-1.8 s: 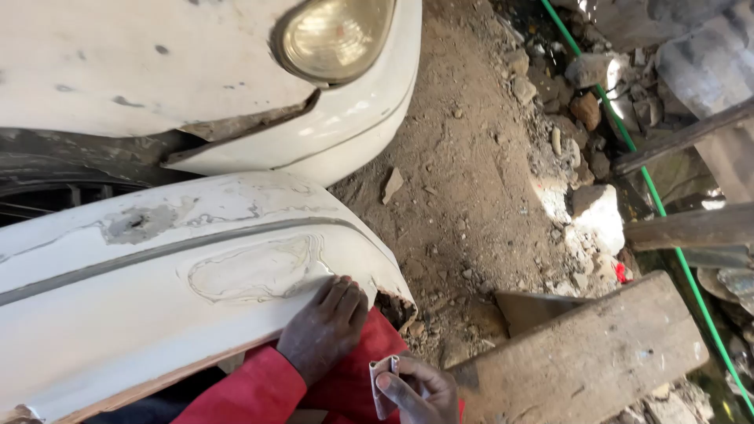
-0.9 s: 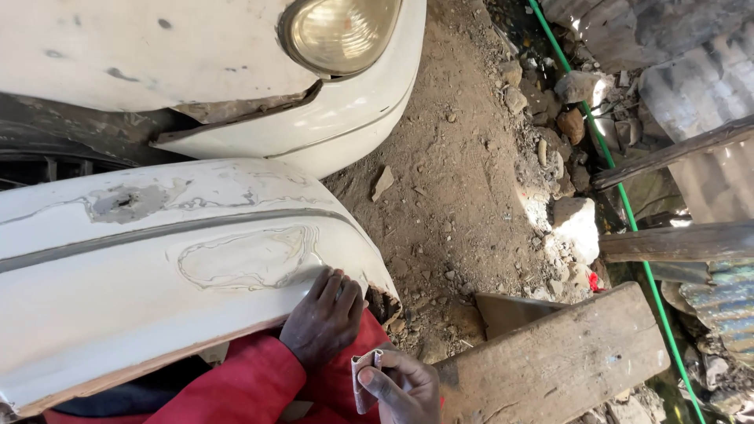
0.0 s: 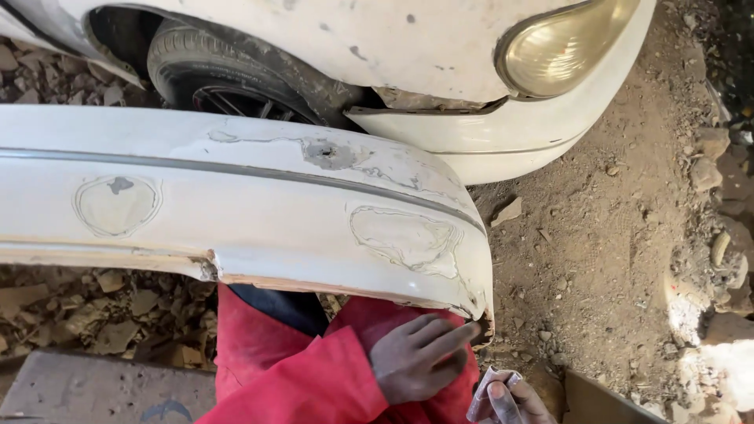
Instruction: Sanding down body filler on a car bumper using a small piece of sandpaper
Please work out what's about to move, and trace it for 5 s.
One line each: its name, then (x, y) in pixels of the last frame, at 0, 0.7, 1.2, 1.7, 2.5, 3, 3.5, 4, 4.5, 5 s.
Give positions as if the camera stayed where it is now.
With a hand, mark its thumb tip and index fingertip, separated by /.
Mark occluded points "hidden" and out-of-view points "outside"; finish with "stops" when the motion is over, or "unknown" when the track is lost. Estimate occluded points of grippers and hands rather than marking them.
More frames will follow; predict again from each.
small folded piece of reddish sandpaper: (489, 391) (500, 384) (491, 383) (429, 281) (402, 260) (396, 264) (395, 264) (379, 264) (387, 264) (423, 271)
left hand: (466, 356)/(474, 327) (415, 349)/(396, 359) (362, 322)/(361, 314) (396, 287)/(399, 279) (409, 293)/(407, 285) (408, 295)/(406, 283) (406, 294)/(407, 286) (406, 296)/(401, 281) (408, 295)/(403, 283) (404, 295)/(408, 291)
right hand: (495, 399)/(508, 383) (507, 389)/(516, 376) (496, 385)/(491, 377) (426, 278)/(425, 275) (404, 260)/(393, 258) (392, 264)/(393, 262) (396, 264)/(395, 258) (382, 265)/(377, 261) (394, 266)/(388, 258) (430, 274)/(425, 264)

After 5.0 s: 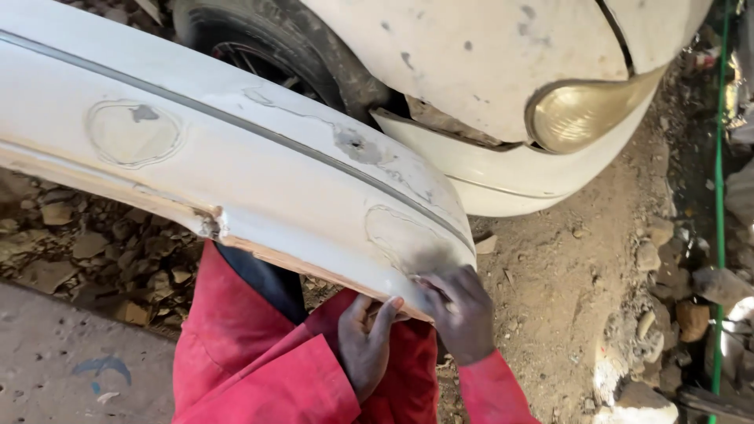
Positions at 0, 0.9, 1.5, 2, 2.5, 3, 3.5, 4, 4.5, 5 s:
small folded piece of reddish sandpaper: (421, 280) (420, 282) (427, 287) (416, 282) (422, 285) (453, 301) (469, 311) (447, 318) (404, 288) (415, 272)
left hand: (397, 299)/(400, 296) (397, 300)/(400, 301) (398, 303)/(399, 305) (397, 302)/(397, 296) (395, 301)/(397, 295) (393, 301)/(395, 293) (398, 303)/(398, 294) (440, 356)/(434, 326) (402, 291)/(406, 284) (405, 269)/(417, 269)
right hand: (426, 285)/(425, 275) (423, 284)/(423, 278) (429, 287)/(430, 281) (421, 281)/(415, 277) (427, 284)/(426, 284) (454, 298)/(455, 295) (472, 314)/(469, 310) (438, 324)/(444, 314) (419, 334)/(425, 311) (402, 311)/(385, 306)

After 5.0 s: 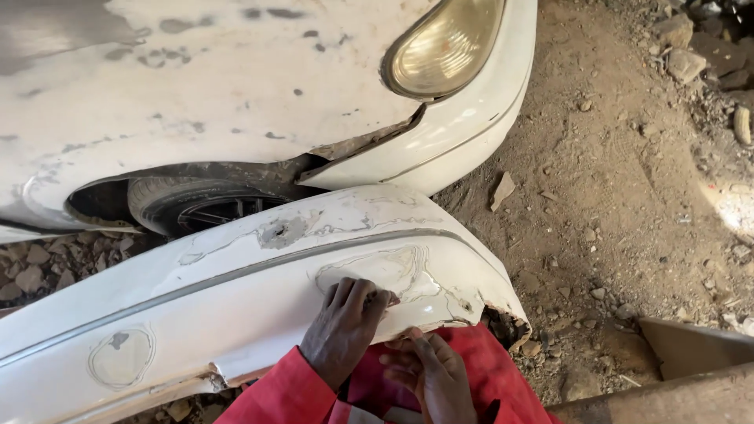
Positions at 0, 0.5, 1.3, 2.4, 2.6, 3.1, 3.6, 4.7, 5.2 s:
small folded piece of reddish sandpaper: (386, 299) (420, 288) (428, 282) (416, 300) (405, 293) (422, 283) (437, 277) (429, 287) (421, 293)
left hand: (378, 302)/(383, 297) (416, 289)/(415, 290) (423, 279)/(417, 290) (410, 305)/(407, 306) (399, 298)/(402, 299) (407, 293)/(419, 280) (422, 281)/(430, 280) (424, 285)/(421, 287) (406, 308)/(420, 290)
right hand: (415, 332)/(400, 336) (418, 329)/(400, 339) (385, 239)/(382, 222) unknown

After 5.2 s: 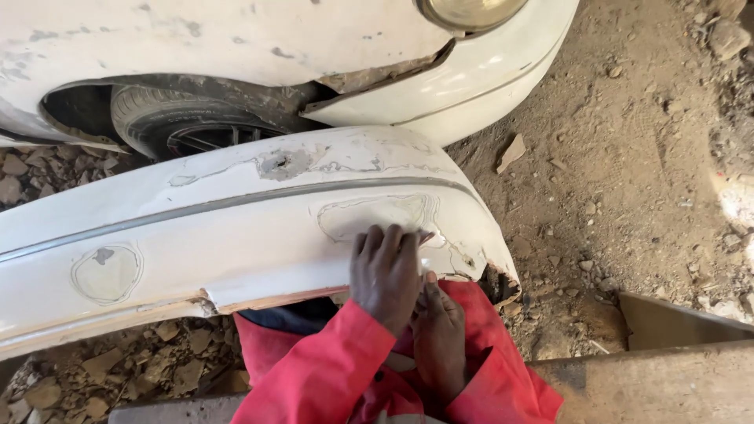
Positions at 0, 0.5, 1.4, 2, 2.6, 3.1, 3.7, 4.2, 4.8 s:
small folded piece of reddish sandpaper: (424, 237) (414, 237) (369, 234) (380, 241) (400, 242) (400, 243) (401, 245) (428, 244) (443, 241)
left hand: (407, 250)/(425, 233) (416, 258)/(417, 231) (361, 233)/(366, 233) (367, 233)/(363, 240) (378, 240)/(378, 247) (384, 238)/(381, 245) (379, 252)/(384, 255) (408, 248)/(409, 252) (435, 247)/(428, 249)
right hand: (428, 276)/(423, 310) (430, 274)/(415, 296) (433, 272)/(407, 282) (432, 271)/(405, 286) (433, 272)/(404, 286) (432, 272)/(405, 287) (431, 274)/(404, 289) (427, 277)/(403, 283) (420, 286)/(406, 290)

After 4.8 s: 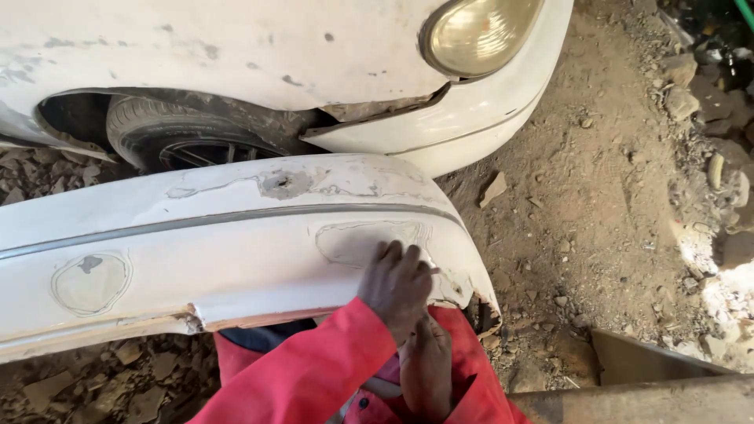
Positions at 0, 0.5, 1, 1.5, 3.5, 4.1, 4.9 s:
small folded piece of reddish sandpaper: (434, 271) (445, 269) hidden hidden (350, 282) (329, 245) (444, 309)
left hand: (426, 276)/(418, 278) (439, 277)/(428, 278) (453, 280)/(449, 279) (473, 279)/(464, 281) (352, 290)/(360, 276) (330, 241)/(324, 240) (434, 309)/(436, 299)
right hand: (409, 314)/(395, 317) (410, 314)/(416, 337) (408, 334)/(405, 325) (409, 323)/(419, 336) (428, 303)/(406, 307) (432, 345)/(419, 339) (460, 344)/(451, 323)

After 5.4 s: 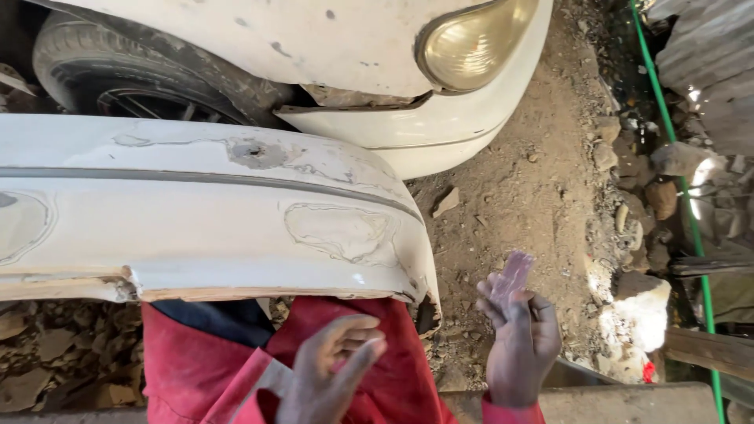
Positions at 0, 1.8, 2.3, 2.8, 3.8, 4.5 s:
small folded piece of reddish sandpaper: (511, 280) (460, 296) (514, 283) (483, 282) (456, 291) (438, 283)
left hand: (381, 344)/(378, 323) (314, 324)/(312, 303) (323, 339)/(328, 323) (315, 340)/(321, 328) (351, 337)/(357, 330) (365, 343)/(370, 332)
right hand: (514, 298)/(506, 296) (464, 288)/(456, 287) (489, 301)/(480, 295) (471, 297)/(461, 286) (455, 307)/(448, 290) (450, 301)/(447, 291)

